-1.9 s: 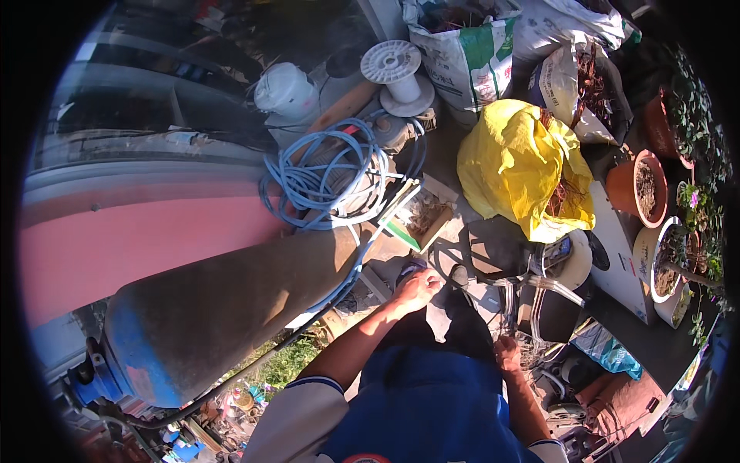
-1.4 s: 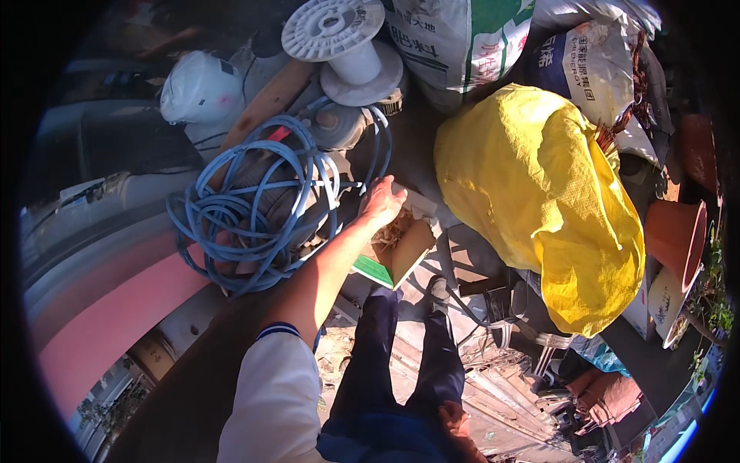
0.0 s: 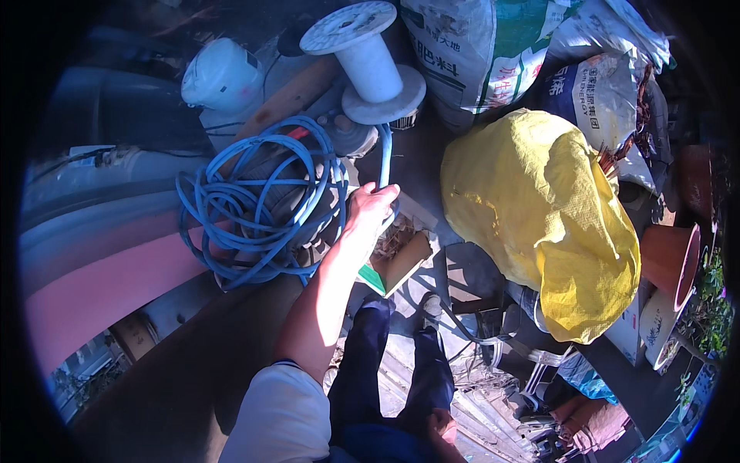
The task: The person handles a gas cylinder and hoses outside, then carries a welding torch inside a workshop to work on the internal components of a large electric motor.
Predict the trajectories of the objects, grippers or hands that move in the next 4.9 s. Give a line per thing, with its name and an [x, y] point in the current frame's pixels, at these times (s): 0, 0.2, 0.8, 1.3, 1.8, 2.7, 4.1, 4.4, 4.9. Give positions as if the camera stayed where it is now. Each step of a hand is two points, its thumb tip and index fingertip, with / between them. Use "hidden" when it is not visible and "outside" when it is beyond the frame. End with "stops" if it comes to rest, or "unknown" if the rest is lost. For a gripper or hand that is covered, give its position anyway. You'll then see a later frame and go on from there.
blue twin gas hose: [264, 206] [259, 206] [261, 207] [241, 237] [238, 221] outside outside outside outside
red-handled cutting torch: hidden [374, 229] [374, 225] [254, 200] [244, 230] outside outside outside outside
left hand: [396, 188]/[391, 193] [365, 184]/[360, 193] [358, 267]/[352, 276] [340, 412]/[324, 410] [245, 293]/[211, 271] outside outside outside outside
right hand: [430, 416]/[435, 411] [435, 416]/[440, 409] [426, 396]/[432, 385] [378, 237]/[353, 251] [314, 383]/[324, 366] unknown

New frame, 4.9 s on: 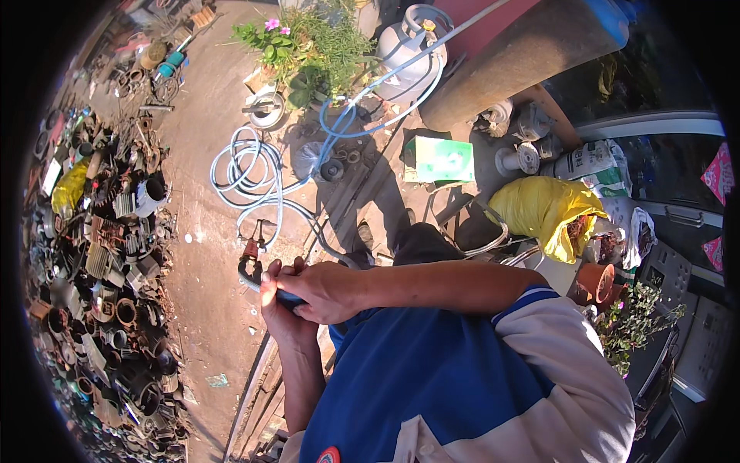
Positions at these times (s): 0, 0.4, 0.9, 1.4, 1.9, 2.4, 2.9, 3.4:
blue twin gas hose: [254, 179] [264, 172] [281, 167] [281, 155] [323, 112] [309, 124] [294, 136] [280, 145]
red-handled cutting torch: [252, 248] [279, 249] [267, 221] [293, 198] [321, 176] [327, 212] [310, 226] [314, 246]
left hand: [264, 280]/[279, 260] [281, 250]/[277, 246] [276, 243]/[278, 246] [301, 217]/[301, 219] [321, 174]/[326, 171] [316, 205]/[328, 206] [303, 225]/[308, 227] [303, 226]/[306, 226]
right hand: [301, 314]/[288, 290] [374, 257]/[367, 238] [380, 258]/[373, 242] [474, 172]/[476, 156] unknown

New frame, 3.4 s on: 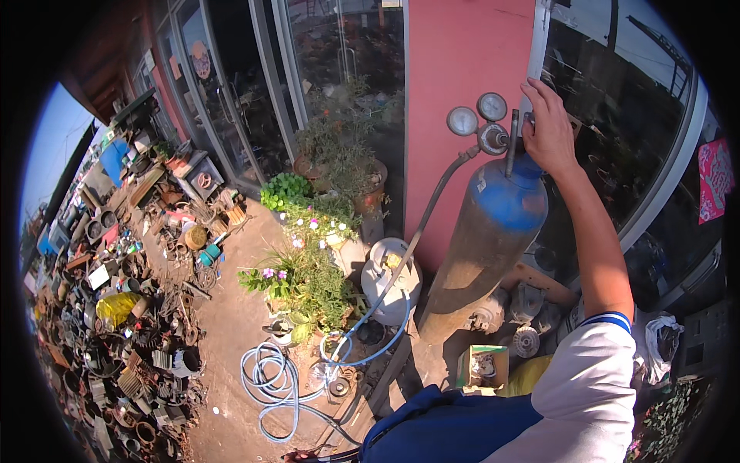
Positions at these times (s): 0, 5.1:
blue twin gas hose: [275, 382] [252, 405]
gas regulator T-handle: [512, 141] [507, 126]
left hand: [291, 441]/[294, 440] [291, 459]/[294, 462]
right hand: [529, 121]/[519, 97] [515, 128]/[517, 114]

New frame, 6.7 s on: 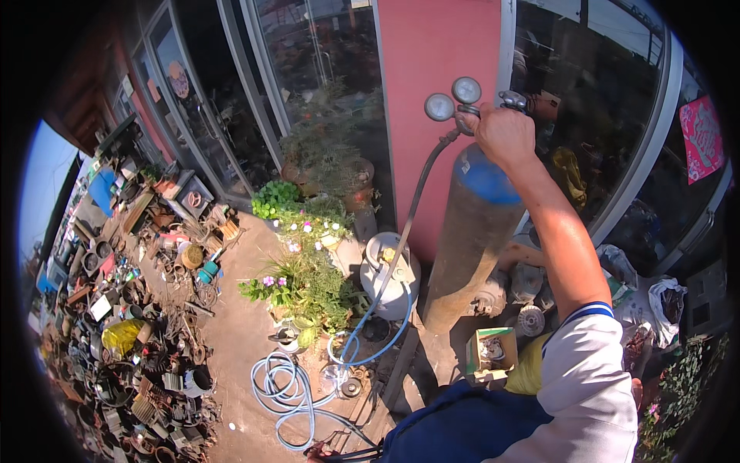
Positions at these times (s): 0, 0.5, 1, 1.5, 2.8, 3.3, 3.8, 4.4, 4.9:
blue twin gas hose: [284, 389] [287, 386] [293, 378] [286, 382] [265, 376] [272, 369] [285, 369] stops
red-handled cutting torch: [318, 448] [322, 459] [313, 442] [310, 444] outside [359, 456] outside stops
gas regulator T-handle: [474, 112] [459, 117] [481, 114] [473, 111] hidden hidden hidden hidden hidden
left hand: [312, 441]/[316, 440] [313, 448]/[317, 447] [312, 447]/[315, 440] [305, 449]/[309, 450] outside outside outside stops
right hand: [462, 117]/[486, 121] [450, 110]/[447, 116] [471, 83]/[467, 93] [467, 94]/[460, 96] [390, 260]/[395, 250] [374, 253]/[385, 257] [385, 260]/[390, 259] [385, 254]/[385, 251] [397, 275]/[393, 263]

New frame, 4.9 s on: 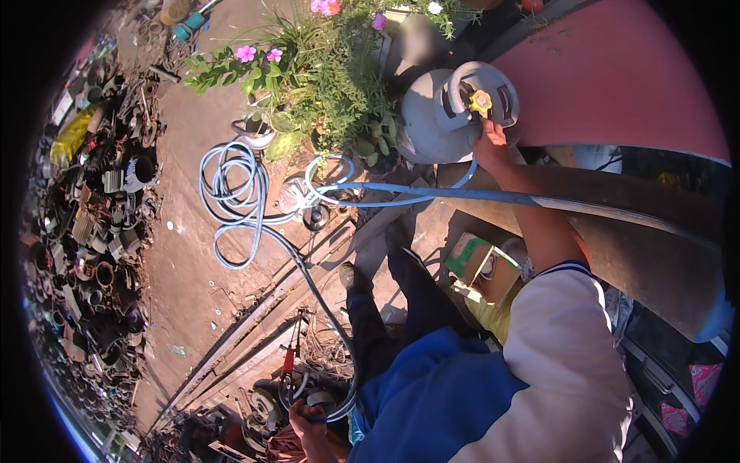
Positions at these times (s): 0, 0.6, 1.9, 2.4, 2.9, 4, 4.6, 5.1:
blue twin gas hose: [239, 197] [234, 210] [209, 338] [184, 352] [88, 319] hidden hidden hidden
red-handled cutting torch: [289, 361] [286, 368] [199, 453] outside [71, 386] hidden hidden hidden
left hand: [296, 401]/[299, 408] [288, 400]/[290, 407] outside outside [87, 422]/[91, 422] unknown
right hand: [477, 138]/[483, 118] [466, 225]/[469, 214] [436, 277]/[437, 264] [403, 289]/[402, 278] [273, 237]/[282, 231] [70, 111]/[78, 118] unknown

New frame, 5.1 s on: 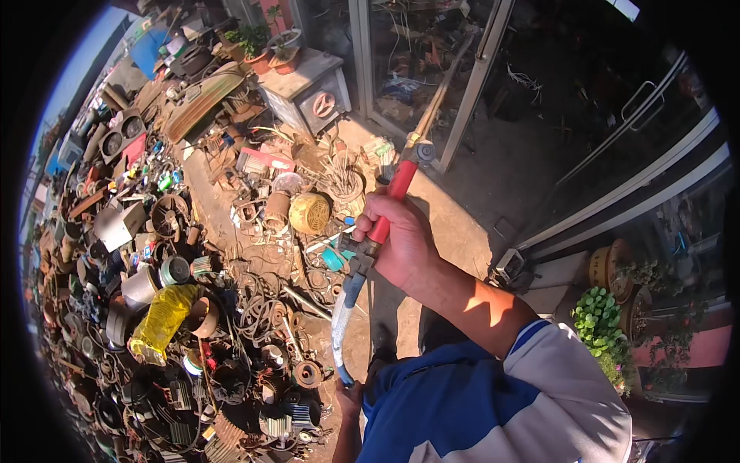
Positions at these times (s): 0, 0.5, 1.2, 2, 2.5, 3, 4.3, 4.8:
blue twin gas hose: [342, 318] [422, 150] [524, 79] [555, 64] [561, 51] [564, 82] [582, 74] [578, 83]
red-handled cutting torch: [401, 179] [548, 84] [585, 73] [584, 58] [597, 49] [562, 43] [598, 35] [559, 57]
left hand: [358, 381]/[352, 384] [381, 276]/[374, 279] [462, 114]/[459, 118] [519, 84]/[519, 88] [533, 59]/[532, 58] [565, 93]/[562, 93] [582, 89]/[579, 90] [578, 91]/[574, 94]
right hand: [379, 195]/[383, 200] [536, 76]/[534, 80] [580, 68]/[580, 70] [584, 53]/[585, 55] [595, 46]/[595, 46] [560, 40]/[560, 41] [594, 35]/[592, 33] [563, 61]/[559, 59]

